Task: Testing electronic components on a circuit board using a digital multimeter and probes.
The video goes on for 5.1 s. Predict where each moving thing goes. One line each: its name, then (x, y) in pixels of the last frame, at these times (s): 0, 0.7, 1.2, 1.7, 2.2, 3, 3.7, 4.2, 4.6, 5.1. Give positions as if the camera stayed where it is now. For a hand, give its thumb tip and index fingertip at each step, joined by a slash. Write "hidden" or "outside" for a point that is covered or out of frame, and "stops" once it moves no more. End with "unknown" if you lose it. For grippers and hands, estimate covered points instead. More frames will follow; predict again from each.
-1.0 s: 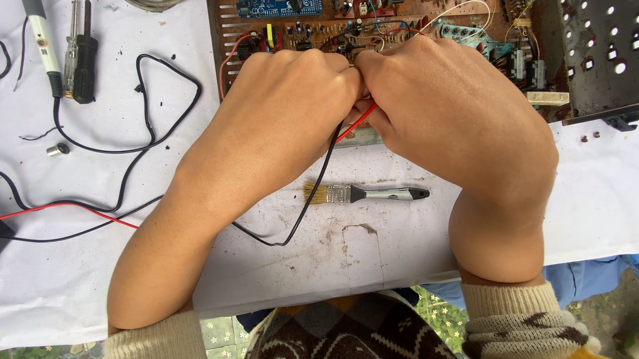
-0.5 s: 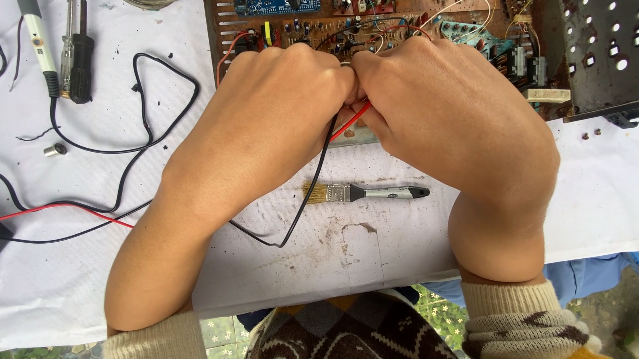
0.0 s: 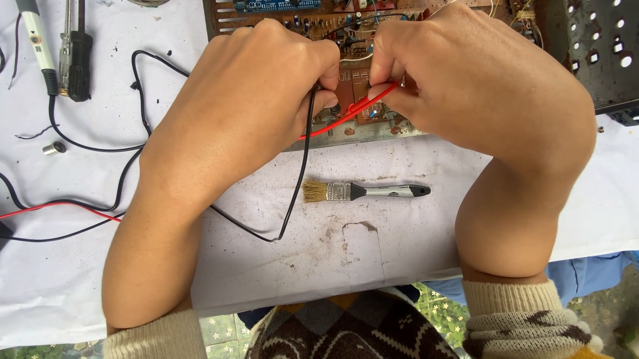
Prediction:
red multimeter probe with lead: (361, 103) (360, 103) (364, 103) (359, 105) (359, 105) (370, 59) (332, 50) (332, 54) (331, 54) (336, 57)
black multimeter probe with lead: (313, 94) (321, 100) (336, 114) (334, 111) (330, 117) (339, 70) (314, 58) (311, 55) (303, 57) (309, 61)
left hand: (309, 88)/(315, 97) (293, 91)/(326, 104) (309, 102)/(325, 113) (302, 89)/(322, 105) (305, 87)/(326, 100) (317, 66)/(327, 61) (282, 54)/(292, 57) (282, 45)/(292, 54) (280, 47)/(283, 61) (287, 44)/(292, 57)
right hand: (404, 85)/(395, 88) (403, 83)/(391, 88) (406, 82)/(391, 87) (407, 85)/(385, 97) (404, 82)/(385, 101) (392, 55)/(400, 64) (359, 40)/(380, 56) (356, 39)/(356, 57) (361, 37)/(337, 39) (359, 47)/(368, 64)

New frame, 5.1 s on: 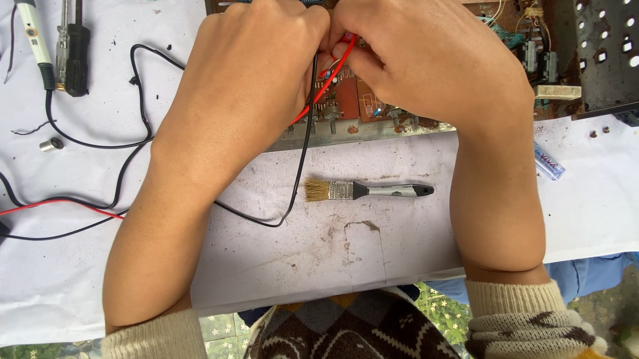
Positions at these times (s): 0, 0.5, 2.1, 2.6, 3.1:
red multimeter probe with lead: (341, 56) (347, 54) hidden outside outside
black multimeter probe with lead: (315, 60) (319, 62) hidden outside outside

